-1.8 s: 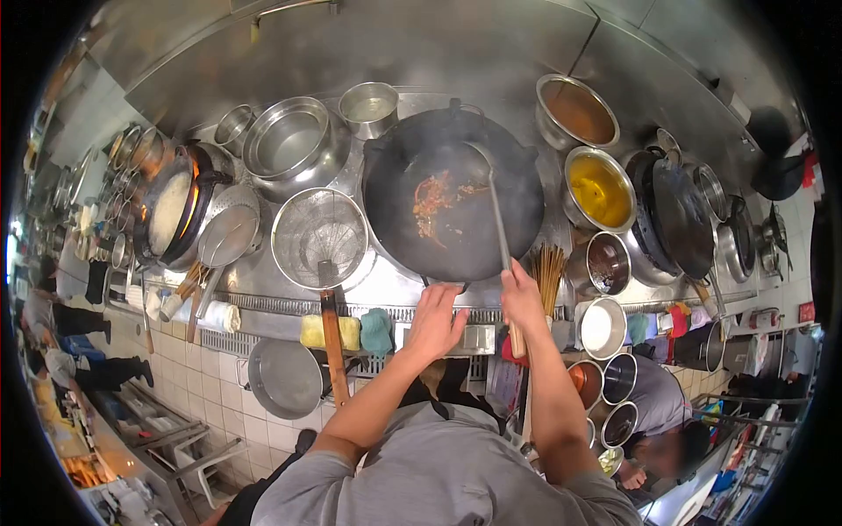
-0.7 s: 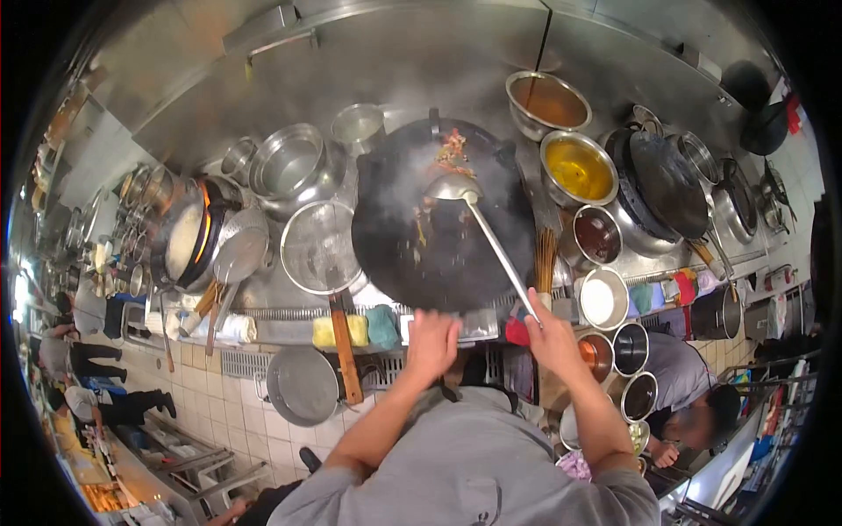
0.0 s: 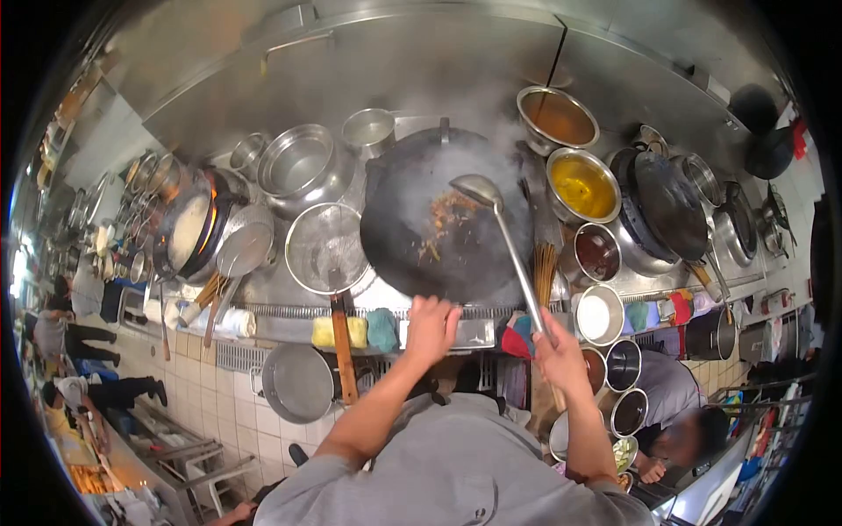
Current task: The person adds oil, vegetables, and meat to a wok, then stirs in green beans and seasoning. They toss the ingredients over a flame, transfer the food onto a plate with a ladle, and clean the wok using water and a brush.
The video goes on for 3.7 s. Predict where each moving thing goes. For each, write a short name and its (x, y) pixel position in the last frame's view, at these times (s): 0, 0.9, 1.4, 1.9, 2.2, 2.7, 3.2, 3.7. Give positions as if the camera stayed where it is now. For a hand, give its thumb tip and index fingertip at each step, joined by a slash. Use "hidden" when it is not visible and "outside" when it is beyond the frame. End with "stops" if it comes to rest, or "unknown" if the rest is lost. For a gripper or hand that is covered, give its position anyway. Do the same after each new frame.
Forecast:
large black wok: (446, 220) (437, 192) (454, 194) (472, 220) (470, 219) (462, 222) (457, 205) (434, 198)
long steel ladle: (514, 256) (516, 246) (550, 288) (530, 297) (523, 309) stops
small steel bowl: hidden hidden outside outside outside outside (594, 426) (473, 182)
green beans: hidden hidden outside outside outside outside (586, 422) (439, 212)
chopped chili and meat mix: (449, 217) (443, 201) stops
left hand: (457, 311)/(451, 314) (457, 283)/(449, 286) (455, 286)/(445, 289) (460, 289)/(447, 287) (458, 280)/(442, 277) (460, 279)/(444, 271) (462, 285)/(452, 287) (454, 287)/(446, 288)
right hand: (537, 338)/(542, 314) (521, 322)/(535, 290) (514, 349)/(542, 331) (496, 354)/(514, 344) outside outside (570, 458)/(567, 468) (487, 231)/(490, 228)

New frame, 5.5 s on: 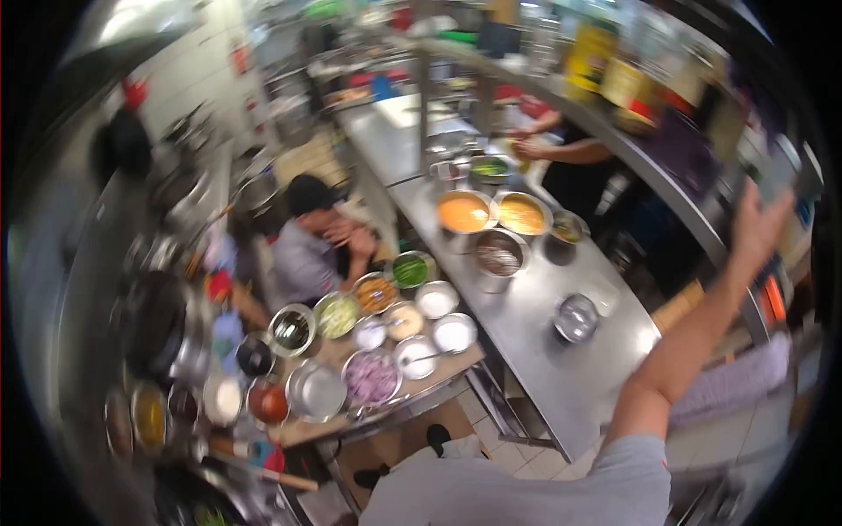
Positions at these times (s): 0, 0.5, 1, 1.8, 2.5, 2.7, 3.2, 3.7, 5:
large black wok: (197, 500) (206, 525) outside (203, 512) (203, 512) (203, 512) (203, 512) (203, 512) (205, 525)
long steel ladle: (250, 467) (250, 467) (250, 467) (250, 467) (250, 467) (250, 467) (250, 467) (250, 467) (207, 523)
green beans: (210, 517) (210, 517) (210, 517) (210, 517) (210, 517) (210, 517) (210, 517) (210, 517) outside
sauce squeeze bottle: (779, 171) (261, 427) (188, 519) (187, 497) (225, 402) (509, 273) hidden hidden hidden
left hand: (238, 524)/(235, 524) outside outside outside outside (269, 502)/(265, 512) outside outside outside
right hand: (753, 174)/(784, 183) (286, 459)/(245, 403) (203, 517)/(178, 508) (208, 494)/(178, 488) (243, 442)/(232, 386) (482, 328)/(512, 246) (748, 178)/(763, 171) (314, 442)/(310, 427) (214, 507)/(201, 507)

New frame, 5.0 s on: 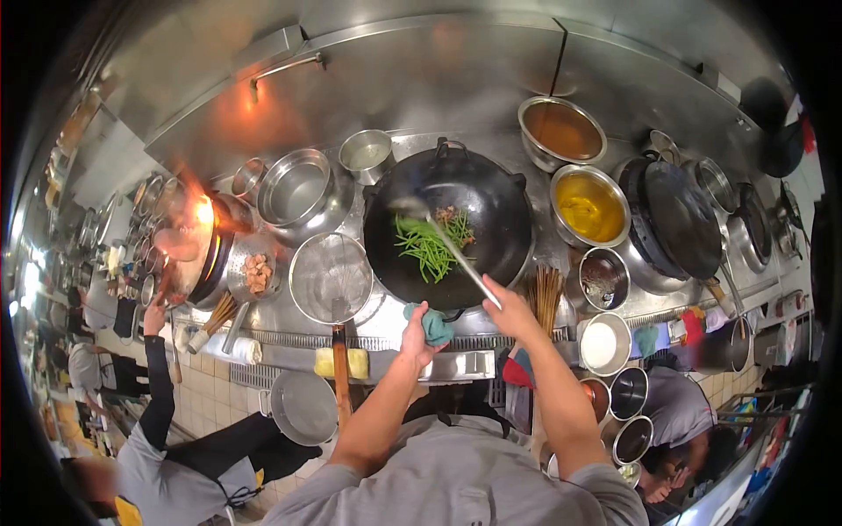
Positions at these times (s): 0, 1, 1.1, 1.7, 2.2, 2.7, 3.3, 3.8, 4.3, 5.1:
large black wok: (447, 229) (442, 272) (446, 248) (446, 271) (448, 236) (444, 269) (443, 256) (445, 270) (448, 243) (442, 272)
long steel ladle: (458, 255) (483, 290) (483, 312) (483, 282) (482, 288) (503, 355) (499, 347) (490, 299) (485, 283) (470, 274)
teal cloth: (432, 325) (425, 386) (438, 354) (434, 386) (438, 336) (434, 366) (437, 356) (439, 385) (443, 352) (434, 382)
green beans: (432, 243) (447, 190) (451, 218) (441, 198) (435, 227) (442, 260) (448, 248) (443, 200) (440, 216) (434, 199)
chopped chili and meat mix: (449, 217) (434, 159) hidden hidden hidden hidden hidden hidden hidden hidden
left hand: (425, 304)/(437, 313) (433, 372)/(433, 365) (442, 339)/(440, 342) (442, 372)/(440, 363) (440, 332)/(440, 329) (439, 350)/(440, 350) (441, 344)/(440, 343) (445, 368)/(447, 356) (445, 348)/(445, 344) (437, 369)/(439, 360)
right hand: (489, 302)/(488, 274) (504, 358)/(511, 335) (509, 381)/(517, 358) (508, 354)/(518, 339) (510, 354)/(515, 342) (547, 421)/(549, 404) (543, 417)/(545, 395) (519, 377)/(527, 346) (510, 355)/(515, 326) (497, 349)/(501, 319)

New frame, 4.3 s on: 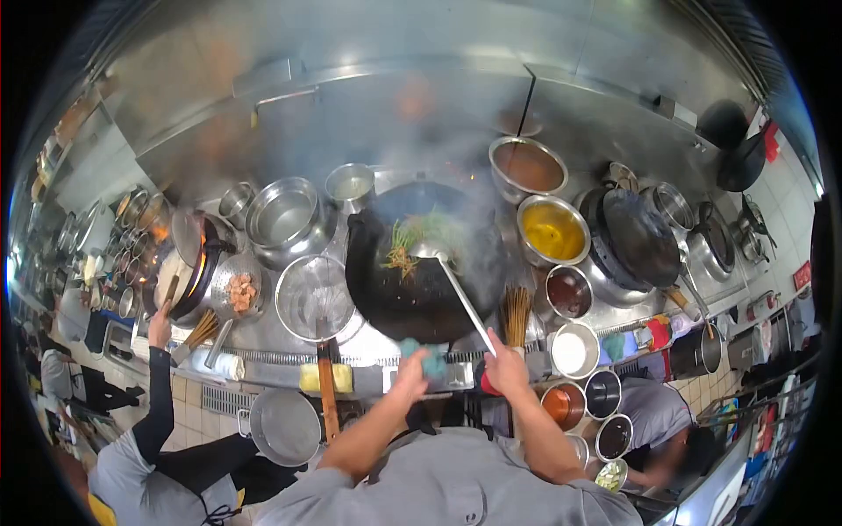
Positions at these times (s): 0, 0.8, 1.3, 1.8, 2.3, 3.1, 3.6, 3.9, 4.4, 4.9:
large black wok: (426, 266) (423, 289) (423, 263) (423, 286) (425, 262) (429, 279) (425, 288) (421, 285) (423, 265) (423, 252)
long steel ladle: (462, 296) (449, 286) (470, 316) (483, 352) (466, 306) (483, 341) (461, 292) (485, 351) (488, 305) (439, 265)
teal cloth: (426, 359) (420, 386) (425, 346) (422, 368) (428, 357) (431, 357) (430, 388) (424, 366) (423, 358) (419, 335)
green beans: (420, 241) (417, 223) (423, 265) (417, 276) (419, 232) (419, 269) (411, 215) (409, 279) (402, 241) (412, 258)
left hand: (428, 356)/(427, 353) (422, 374)/(423, 366) (426, 338)/(425, 337) (427, 353)/(425, 352) (429, 348)/(425, 345) (432, 345)/(431, 347) (434, 375)/(430, 366) (428, 350)/(426, 351) (426, 349)/(425, 344) (422, 314)/(422, 321)
right hand: (489, 358)/(492, 331) (477, 350)/(479, 323) (508, 365)/(506, 343) (533, 402)/(530, 380) (504, 368)/(503, 347) (528, 402)/(526, 382) (493, 354)/(494, 330) (535, 403)/(529, 381) (520, 374)/(520, 353) (456, 301)/(458, 285)

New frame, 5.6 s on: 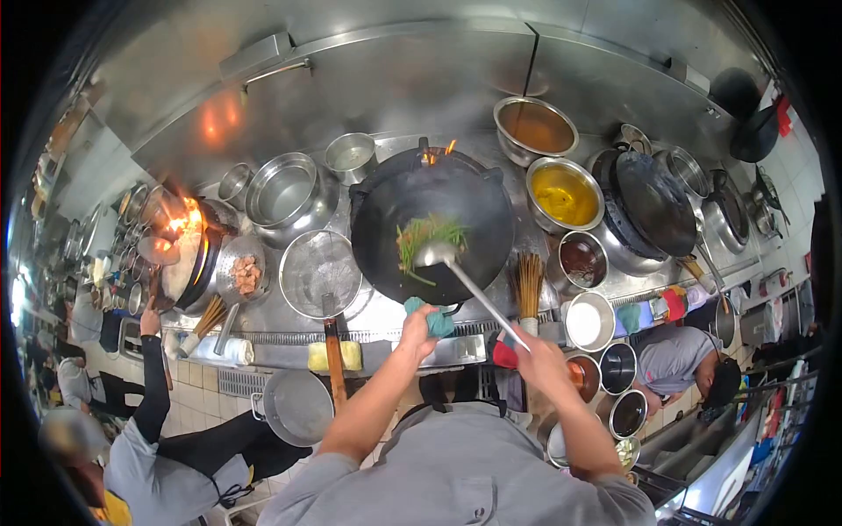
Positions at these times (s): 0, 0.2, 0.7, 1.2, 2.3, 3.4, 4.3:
large black wok: (433, 233) (434, 264) (434, 231) (431, 262) (427, 224) (428, 246) (432, 267)
long steel ladle: (482, 299) (475, 266) (468, 280) (497, 329) (448, 274) (488, 310) (467, 261)
teal cloth: (433, 318) (434, 368) (434, 324) (432, 349) (427, 310) (430, 326) (430, 370)
green beans: (430, 241) (426, 196) (431, 228) (425, 249) (432, 230) (432, 242) (418, 195)
left hand: (435, 307)/(434, 306) (438, 353)/(435, 344) (439, 319)/(434, 316) (435, 335)/(434, 334) (431, 298)/(428, 298) (431, 314)/(429, 314) (434, 352)/(433, 350)
right hand: (521, 351)/(518, 325) (509, 335)/(509, 310) (504, 334)/(504, 313) (549, 379)/(542, 353) (489, 320)/(482, 296) (535, 361)/(527, 337) (502, 330)/(502, 305)

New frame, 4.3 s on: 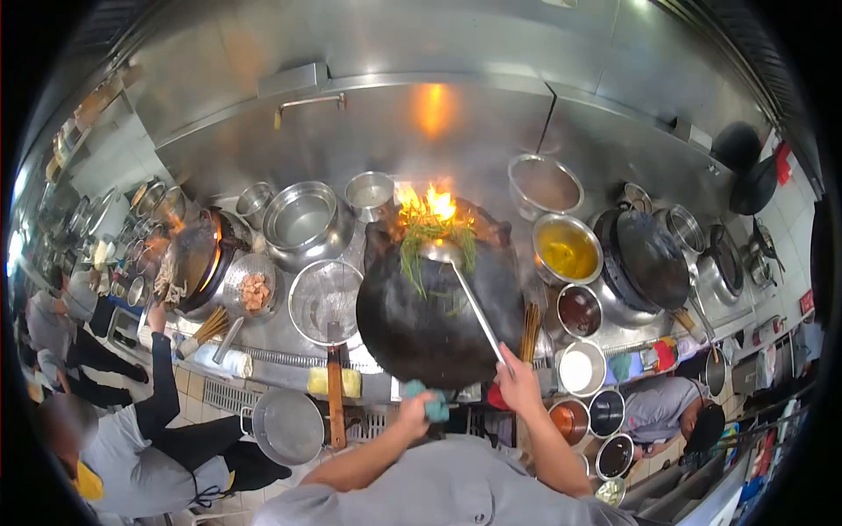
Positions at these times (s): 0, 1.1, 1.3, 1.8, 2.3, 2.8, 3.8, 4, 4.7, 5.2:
large black wok: (441, 308) (440, 289) (438, 301) (441, 278) (441, 302) (438, 294) (442, 296) (435, 298) (438, 296) (440, 294)
long steel ladle: (475, 304) (488, 344) (479, 305) (480, 329) (505, 366) (495, 330) (473, 341) (464, 338) (455, 344) (470, 350)
teal cloth: (429, 402) (437, 364) (430, 397) (434, 358) (434, 377) (427, 390) (426, 384) (423, 387) stops
green beans: (435, 239) (434, 291) (433, 248) (437, 285) (438, 295) (422, 265) (443, 291) (437, 285) (436, 286) (447, 288)
left hand: (434, 386)/(434, 384) (440, 354)/(439, 352) (437, 389)/(437, 378) (438, 348)/(436, 348) (438, 362)/(438, 362) (431, 381)/(431, 376) (432, 375)/(431, 373) (429, 380)/(423, 375) (423, 381)/(418, 378) (422, 382)/(419, 380)
right hand: (501, 369)/(503, 346) (524, 395)/(522, 373) (506, 368)/(507, 348) (517, 379)/(514, 359) (549, 418)/(545, 396) (523, 397)/(527, 374) (490, 368)/(492, 375) (481, 375)/(481, 378) (472, 384)/(463, 380) (486, 399)/(477, 385)

